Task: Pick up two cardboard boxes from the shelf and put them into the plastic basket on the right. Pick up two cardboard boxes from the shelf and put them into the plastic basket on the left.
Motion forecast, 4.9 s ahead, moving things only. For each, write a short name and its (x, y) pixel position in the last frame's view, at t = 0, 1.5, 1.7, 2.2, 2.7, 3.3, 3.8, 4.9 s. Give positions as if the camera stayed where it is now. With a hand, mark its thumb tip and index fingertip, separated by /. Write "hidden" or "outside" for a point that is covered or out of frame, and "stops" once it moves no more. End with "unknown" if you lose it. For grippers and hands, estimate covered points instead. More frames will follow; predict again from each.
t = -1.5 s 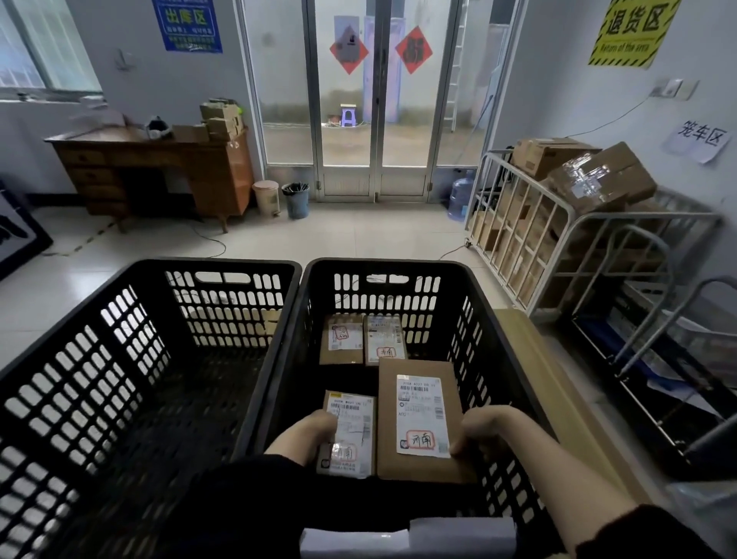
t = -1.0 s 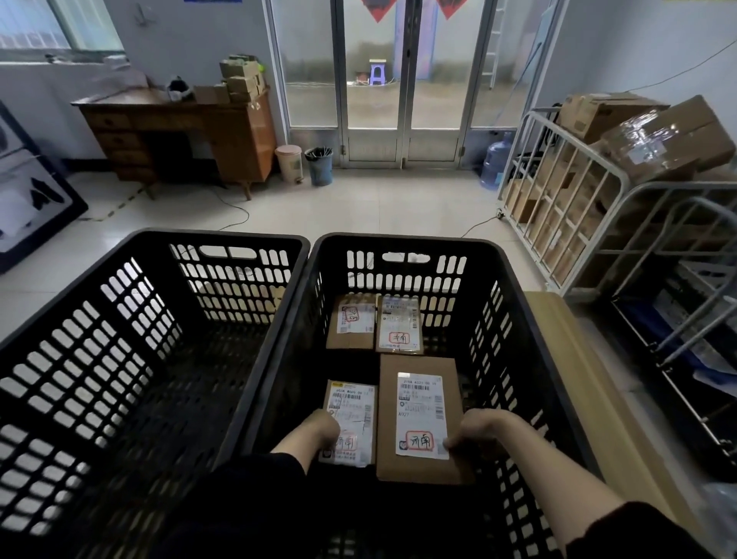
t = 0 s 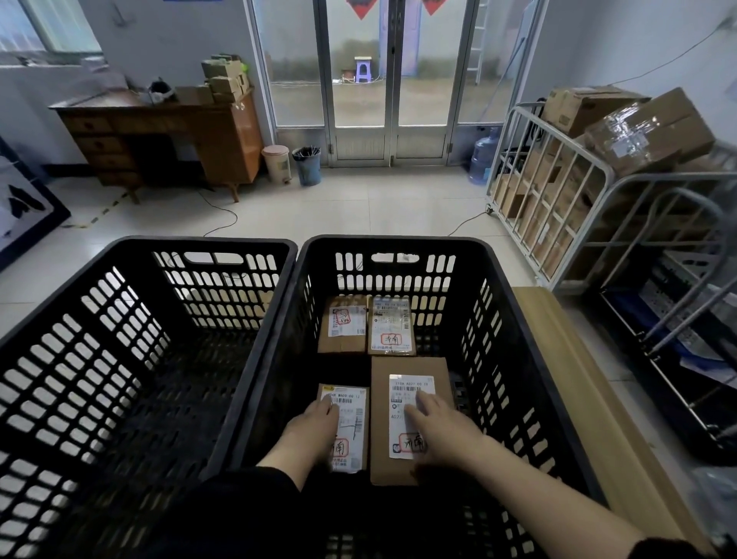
left hand: (332, 446)/(335, 399) (373, 498)/(379, 414) outside/(407, 478) unknown
right hand: (407, 457)/(403, 397) (458, 529)/(487, 448) outside unknown

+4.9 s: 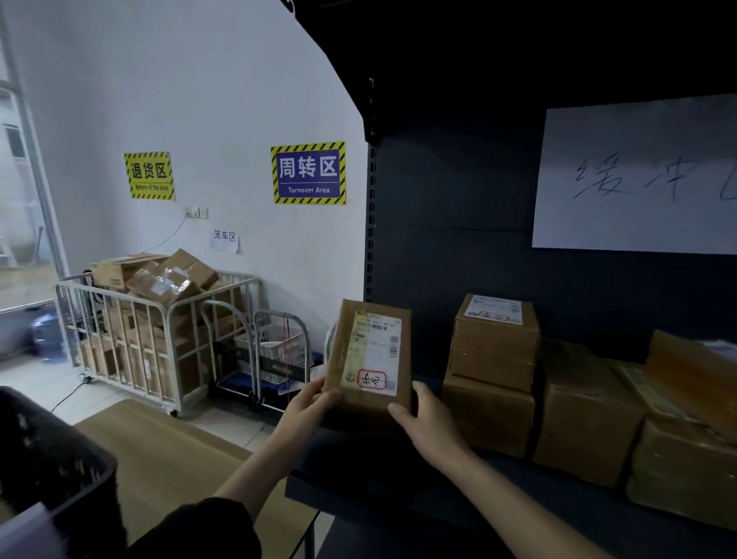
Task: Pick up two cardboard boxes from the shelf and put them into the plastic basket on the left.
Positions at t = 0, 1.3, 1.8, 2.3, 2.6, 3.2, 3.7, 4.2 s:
small cardboard box with white label: (494, 340) (494, 340) (494, 340) (504, 340) (506, 360) (487, 433) (486, 441) (486, 441)
left hand: (340, 395)/(346, 381) (440, 448)/(408, 382) (502, 392)/(455, 323) (503, 352)/(474, 336) (480, 394)/(467, 402) (453, 477)/(443, 453) (427, 464)/(410, 411) (361, 373)/(344, 310)
right hand: (390, 401)/(395, 382) (480, 430)/(492, 376) (541, 387)/(557, 344) (532, 349)/(542, 337) (529, 407)/(536, 378) (502, 491)/(513, 439) (510, 464)/(539, 396) (436, 357)/(445, 305)

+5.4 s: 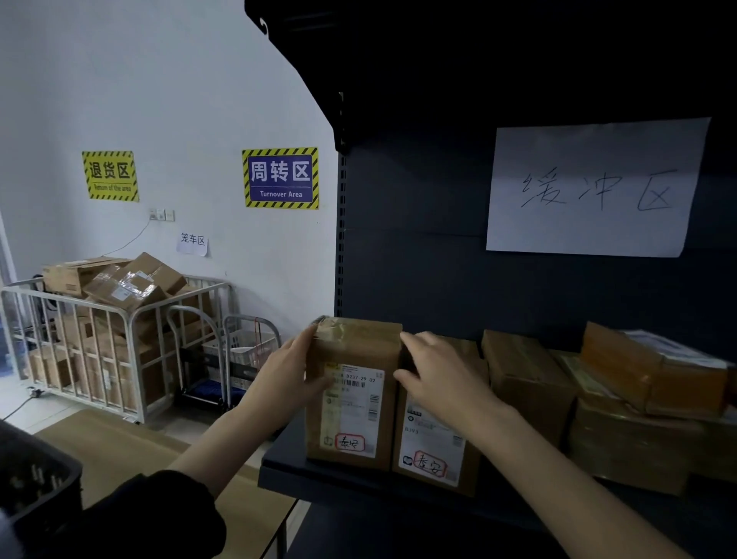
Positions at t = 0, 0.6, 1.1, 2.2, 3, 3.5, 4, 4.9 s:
cardboard box with yellowish tape: (352, 394) (350, 393) (312, 384) outside outside hidden hidden outside
small cardboard box with white label: (438, 424) (441, 416) (405, 397) (170, 442) outside outside outside outside
left hand: (331, 373)/(319, 313) (338, 449)/(318, 397) (283, 405)/(293, 396) outside unknown
right hand: (392, 358)/(396, 324) (454, 457)/(469, 406) (434, 414)/(436, 377) (211, 445)/(205, 405) outside outside outside outside

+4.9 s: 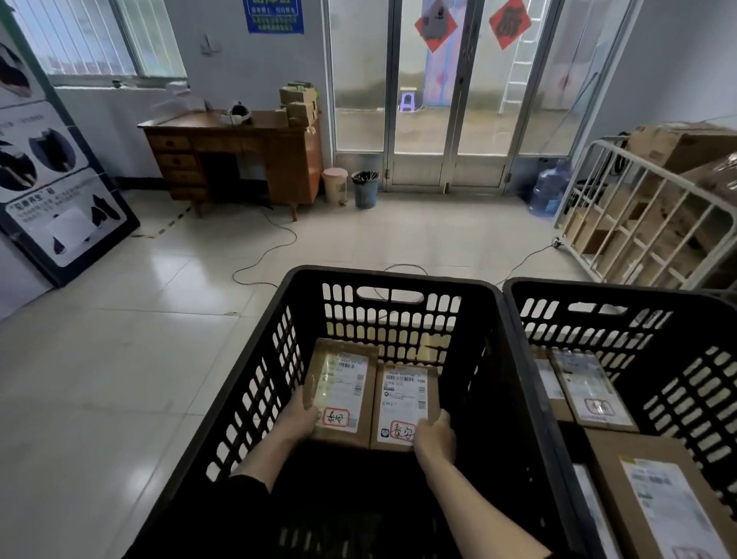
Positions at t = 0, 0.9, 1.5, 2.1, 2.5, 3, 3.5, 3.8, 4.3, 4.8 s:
left hand: (325, 409)/(317, 393) (346, 412)/(315, 371) (346, 414)/(319, 373) (349, 436)/(326, 384) (326, 538)/(301, 451) outside unknown
right hand: (427, 422)/(434, 413) (386, 416)/(408, 385) (387, 412)/(407, 386) (399, 450)/(424, 411) (429, 550)/(469, 469) outside unknown

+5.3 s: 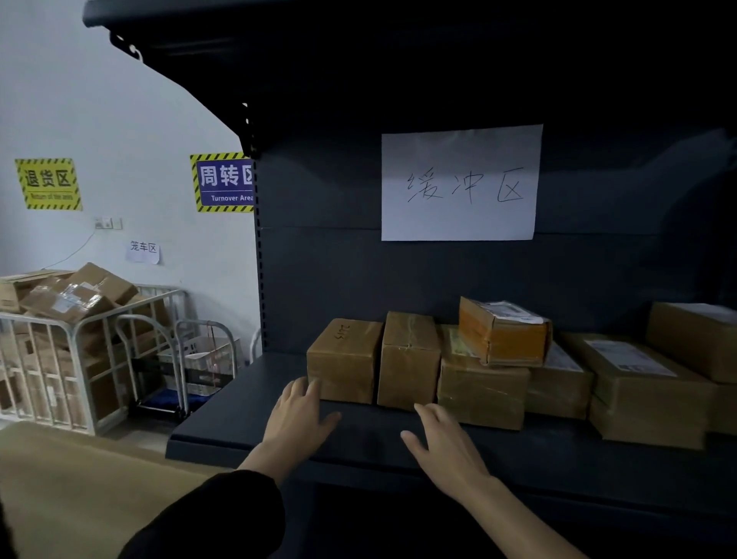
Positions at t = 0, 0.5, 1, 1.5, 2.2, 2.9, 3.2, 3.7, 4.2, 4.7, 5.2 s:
taped box with blue-marked label: (344, 360) (346, 358) (313, 351) (301, 339) (274, 349) stops
long cardboard box with yellow-marked label: (409, 360) (409, 360) (409, 360) (409, 360) (409, 360) (411, 359) (407, 358) (399, 361) (362, 356) (356, 365) (364, 357)
left hand: (339, 406)/(321, 373) (376, 358)/(355, 330) (300, 325)/(298, 334) (284, 356)/(291, 343) (271, 406)/(245, 367) (394, 354)/(382, 326) (385, 357)/(381, 339) (351, 366)/(344, 347) (331, 376)/(317, 353) (327, 345)/(325, 354) (329, 374)/(327, 358)
right hand: (402, 426)/(412, 395) (387, 370)/(400, 344) (339, 372)/(353, 356) (313, 366)/(316, 362) (321, 390)/(336, 356) (422, 355)/(444, 340) (393, 350)/(399, 329) (397, 335)/(410, 333) (348, 352)/(344, 321) (380, 362)/(392, 350) (379, 381)/(391, 367)

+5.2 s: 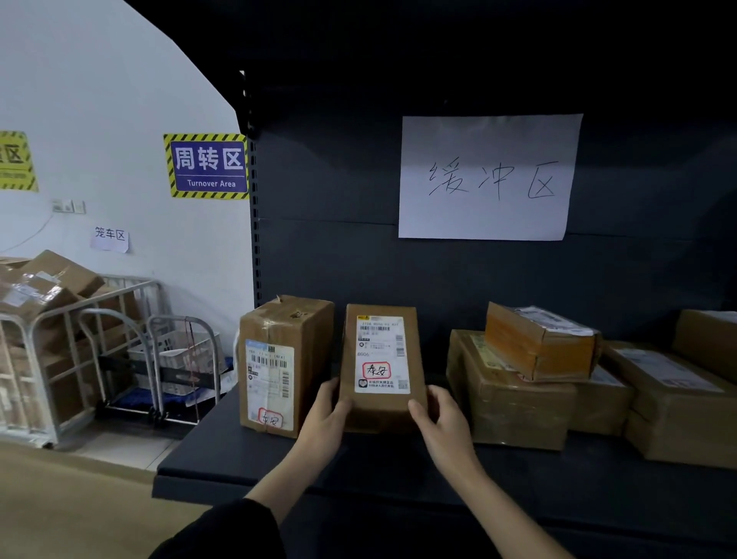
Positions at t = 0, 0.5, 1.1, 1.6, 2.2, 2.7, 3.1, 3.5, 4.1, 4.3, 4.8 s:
taped box with blue-marked label: (284, 367) (284, 367) (284, 367) (300, 364) (312, 363) (332, 381) (322, 415) (196, 469) hidden hidden hidden
long cardboard box with yellow-marked label: (381, 367) (387, 377) (390, 376) (387, 373) (394, 370) (415, 378) (411, 397) (327, 414) outside outside hidden
left hand: (351, 392)/(345, 371) (351, 435)/(345, 395) (297, 426)/(275, 393) (291, 432)/(278, 379) (307, 427)/(295, 383) (330, 447)/(306, 388) (316, 490)/(286, 426) (206, 550)/(163, 476) unknown
right hand: (408, 399)/(418, 381) (408, 436)/(419, 400) (400, 434)/(410, 398) (393, 437)/(409, 379) (402, 412)/(406, 382) (428, 429)/(435, 393) (431, 454)/(436, 401) (352, 477)/(355, 418) outside outside unknown

